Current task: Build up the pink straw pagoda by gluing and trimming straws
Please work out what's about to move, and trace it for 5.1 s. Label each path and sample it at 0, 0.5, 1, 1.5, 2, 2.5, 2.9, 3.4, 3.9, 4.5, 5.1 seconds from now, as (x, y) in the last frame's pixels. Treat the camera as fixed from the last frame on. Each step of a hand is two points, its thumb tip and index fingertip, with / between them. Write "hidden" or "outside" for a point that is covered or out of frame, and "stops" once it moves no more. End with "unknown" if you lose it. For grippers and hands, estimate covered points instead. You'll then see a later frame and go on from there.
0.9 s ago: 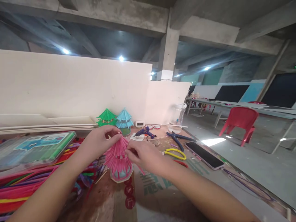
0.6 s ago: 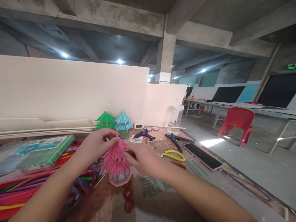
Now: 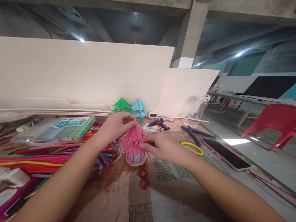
pink straw: (143, 142) (142, 142) (141, 142) (144, 142) (142, 142) (143, 143) (143, 133) (145, 132) (140, 139) (144, 132) (143, 133)
left hand: (137, 122)/(136, 124) (137, 122)/(136, 124) (137, 119)/(136, 123) (138, 124)/(135, 124) (137, 126)/(135, 124) (138, 123)/(136, 124) (130, 109)/(130, 118) (130, 115)/(127, 118) (135, 118)/(134, 117) (137, 122)/(134, 125) (137, 121)/(135, 124)
right hand: (141, 145)/(148, 151) (142, 144)/(148, 151) (141, 144)/(147, 151) (142, 142)/(147, 149) (142, 143)/(146, 150) (141, 143)/(145, 150) (143, 136)/(151, 145) (147, 132)/(155, 141) (138, 146)/(145, 150) (139, 148)/(144, 153) (140, 147)/(144, 153)

